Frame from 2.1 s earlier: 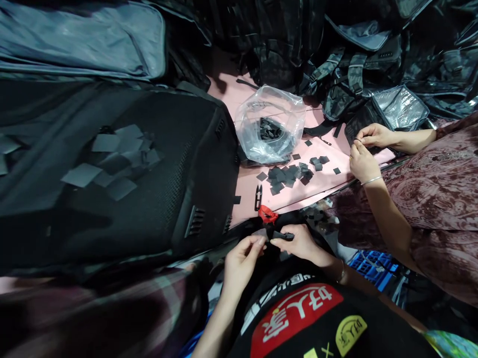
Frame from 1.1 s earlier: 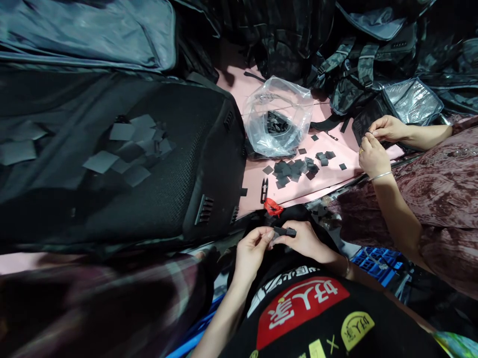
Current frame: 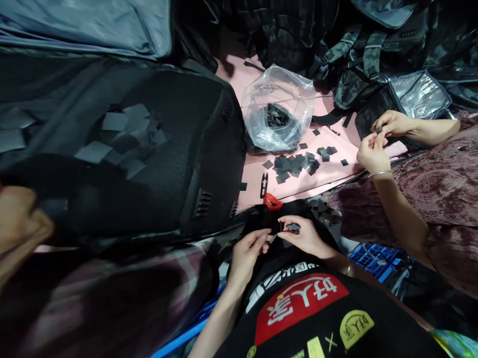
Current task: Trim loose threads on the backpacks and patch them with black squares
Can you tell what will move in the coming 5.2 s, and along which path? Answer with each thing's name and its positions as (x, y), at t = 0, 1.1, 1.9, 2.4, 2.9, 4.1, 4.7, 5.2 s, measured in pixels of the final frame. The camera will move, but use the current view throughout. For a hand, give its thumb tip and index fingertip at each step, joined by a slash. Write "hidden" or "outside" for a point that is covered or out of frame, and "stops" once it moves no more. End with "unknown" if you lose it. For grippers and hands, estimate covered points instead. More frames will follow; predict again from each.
small stack of black square patches: (279, 229) (280, 244) (277, 241) (276, 246) (275, 242) (275, 246) stops
left hand: (268, 236)/(270, 232) (279, 247)/(280, 248) (276, 245)/(275, 247) (273, 247)/(271, 249) (272, 245)/(270, 242) (275, 248)/(274, 248) (275, 251)/(276, 251) (276, 253)/(278, 254)
right hand: (278, 235)/(277, 222) (285, 248)/(273, 241) (281, 244)/(273, 231) (278, 247)/(278, 247) (281, 240)/(276, 243) (277, 249)/(276, 249) (277, 249)/(276, 251) (281, 252)/(277, 253)

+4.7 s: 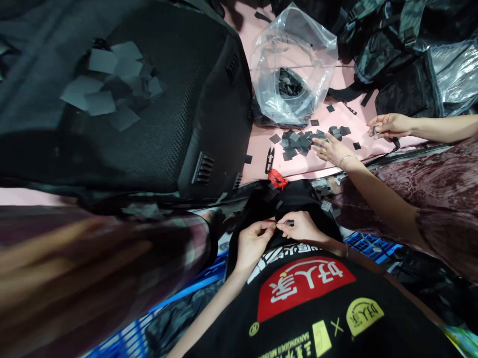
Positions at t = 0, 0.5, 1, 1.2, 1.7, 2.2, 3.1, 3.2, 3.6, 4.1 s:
small stack of black square patches: (276, 224) (277, 225) (277, 225) (277, 225) (278, 225) (278, 228) (245, 213) (243, 212) (247, 207) (250, 204)
left hand: (275, 227)/(276, 227) (275, 229)/(277, 230) (277, 229)/(277, 229) (276, 229)/(277, 229) (276, 229)/(277, 230) (280, 233)/(278, 230) (247, 217)/(246, 216) (248, 216)/(246, 213) (249, 212)/(248, 208) (250, 206)/(252, 204)

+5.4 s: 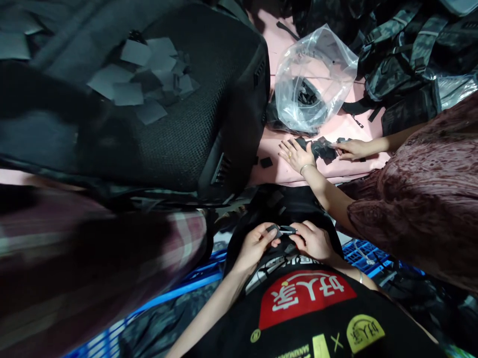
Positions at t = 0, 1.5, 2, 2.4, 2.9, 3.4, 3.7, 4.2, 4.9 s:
black thread snips with red ribbon: (288, 230) (288, 231) (288, 231) (289, 232) (289, 232) (289, 232) (289, 232) (288, 235) (288, 240)
left hand: (279, 230)/(278, 230) (280, 233)/(280, 233) (280, 233)/(280, 233) (281, 233)/(280, 233) (281, 233)/(280, 233) (281, 233)/(280, 233) (281, 233)/(280, 233) (281, 236)/(279, 237) (283, 241)/(279, 244)
right hand: (292, 235)/(286, 229) (294, 237)/(290, 229) (294, 237)/(289, 230) (294, 237)/(290, 235) (295, 238)/(292, 235) (294, 238)/(291, 233) (294, 237)/(291, 232) (292, 240)/(289, 234) (292, 245)/(290, 239)

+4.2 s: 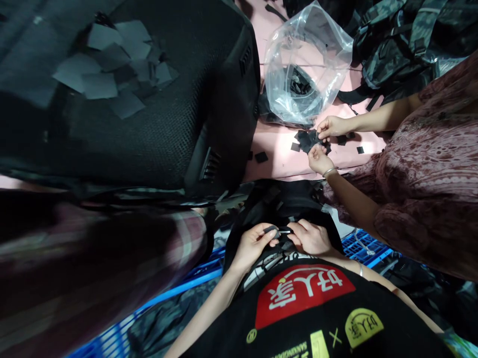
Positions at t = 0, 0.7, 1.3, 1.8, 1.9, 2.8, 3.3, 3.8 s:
black thread snips with red ribbon: (285, 231) (285, 235) (285, 235) (283, 232) (285, 227) (283, 218) (281, 219) (274, 213)
small stack of black square patches: (270, 230) (271, 233) (272, 237) (271, 234) (272, 229) (267, 219) (266, 219) (261, 215)
left hand: (278, 232)/(276, 233) (280, 236)/(276, 239) (280, 242)/(277, 243) (280, 236)/(277, 242) (280, 234)/(276, 239) (275, 223)/(274, 225) (275, 224)/(274, 225) (270, 218)/(268, 218)
right hand: (289, 235)/(286, 229) (290, 240)/(288, 234) (288, 241)/(286, 234) (285, 235)/(282, 230) (288, 231)/(285, 226) (287, 224)/(282, 214) (287, 224)/(282, 214) (285, 219)/(275, 206)

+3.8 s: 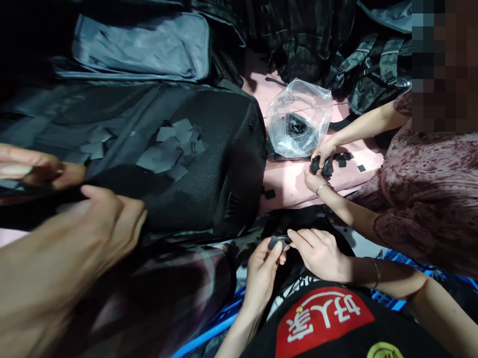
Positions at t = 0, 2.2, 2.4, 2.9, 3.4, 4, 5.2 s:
black thread snips with red ribbon: (288, 240) hidden hidden hidden hidden hidden (291, 174)
small stack of black square patches: (276, 243) (281, 242) (282, 243) (283, 245) (285, 237) (292, 246) (287, 237)
left hand: (284, 245)/(283, 245) (284, 244)/(280, 239) (284, 244)/(281, 240) (286, 249)/(284, 244) (283, 244)/(282, 236) (292, 248)/(294, 245) (285, 241)/(287, 240)
right hand: (297, 244)/(288, 233) (291, 236)/(287, 242) (291, 241)/(289, 244) (289, 247)/(290, 249) (292, 238)/(290, 243) (249, 193)/(240, 209) (296, 239)/(298, 242)

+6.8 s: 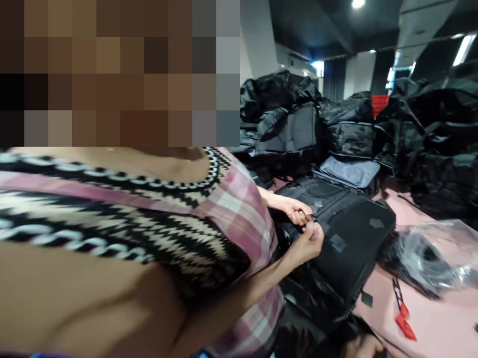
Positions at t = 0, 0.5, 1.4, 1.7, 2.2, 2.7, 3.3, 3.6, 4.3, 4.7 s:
small stack of black square patches: hidden hidden (381, 335) (384, 332) outside outside outside outside outside (418, 335)
left hand: (328, 246)/(327, 251) (356, 301)/(350, 308) (382, 334)/(375, 333) (384, 332)/(379, 332) outside outside outside outside outside/(432, 355) (407, 333)/(405, 318)

